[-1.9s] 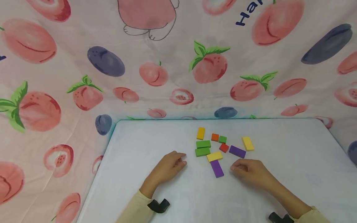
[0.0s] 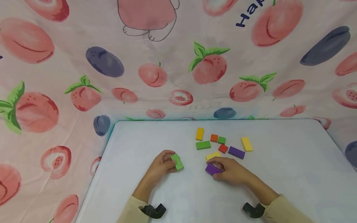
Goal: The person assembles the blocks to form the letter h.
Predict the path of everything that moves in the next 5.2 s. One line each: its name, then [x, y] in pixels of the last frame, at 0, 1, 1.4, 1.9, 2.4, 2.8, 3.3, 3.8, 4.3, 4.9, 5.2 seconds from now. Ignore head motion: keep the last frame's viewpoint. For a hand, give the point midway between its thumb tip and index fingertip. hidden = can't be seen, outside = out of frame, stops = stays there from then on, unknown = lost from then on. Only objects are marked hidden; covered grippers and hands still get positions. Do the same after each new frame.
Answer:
green rectangular block: [177, 162] [184, 169] [184, 169] [184, 168] [184, 168] [184, 168] [184, 168] [185, 170] stops
purple rectangular block: [213, 170] [187, 151] [186, 153] [185, 152] [185, 153] [185, 153] stops
left hand: [177, 158] [184, 169] [183, 169] [183, 169] [183, 169] [183, 169] [183, 163] stops
right hand: [211, 170] [187, 147] [187, 149] [186, 151] [186, 152] [186, 152] [186, 154] [186, 156] stops

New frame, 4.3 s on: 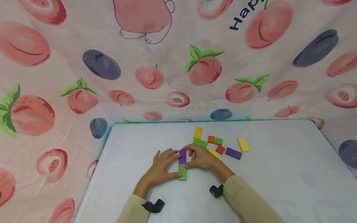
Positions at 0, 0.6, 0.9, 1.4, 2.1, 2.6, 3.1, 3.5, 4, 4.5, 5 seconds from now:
light yellow rectangular block: [216, 155] [216, 155] [216, 155] [216, 155] [216, 155] [214, 156] [215, 156] [216, 157] [211, 155] [196, 149] [185, 144]
right hand: [184, 158] [184, 159] [184, 159] [184, 159] [212, 146] [213, 152] [214, 153] [216, 154] [211, 152] [197, 145] [186, 139]

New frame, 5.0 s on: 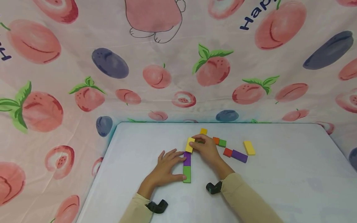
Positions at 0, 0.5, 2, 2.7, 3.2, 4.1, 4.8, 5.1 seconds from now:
green rectangular block: [202, 141] [201, 140] [211, 138] stops

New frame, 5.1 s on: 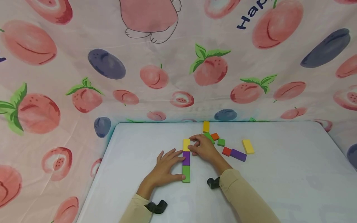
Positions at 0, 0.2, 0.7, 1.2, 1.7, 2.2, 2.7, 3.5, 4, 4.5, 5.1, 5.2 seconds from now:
right hand: [189, 143] [189, 143] [189, 143] [189, 143] [189, 143] [190, 141] [201, 137] [235, 145] [239, 152] [238, 154] [237, 157] [238, 157]

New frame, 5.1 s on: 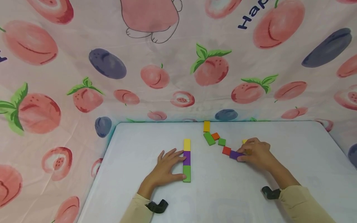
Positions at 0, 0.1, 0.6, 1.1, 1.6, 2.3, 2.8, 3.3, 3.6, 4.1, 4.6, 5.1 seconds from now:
purple rectangular block: [237, 156] [237, 156] [235, 149] [215, 138] [199, 133] [189, 128] [188, 130] stops
right hand: [238, 157] [238, 157] [233, 149] [214, 136] [201, 131] [190, 126] [190, 128] stops

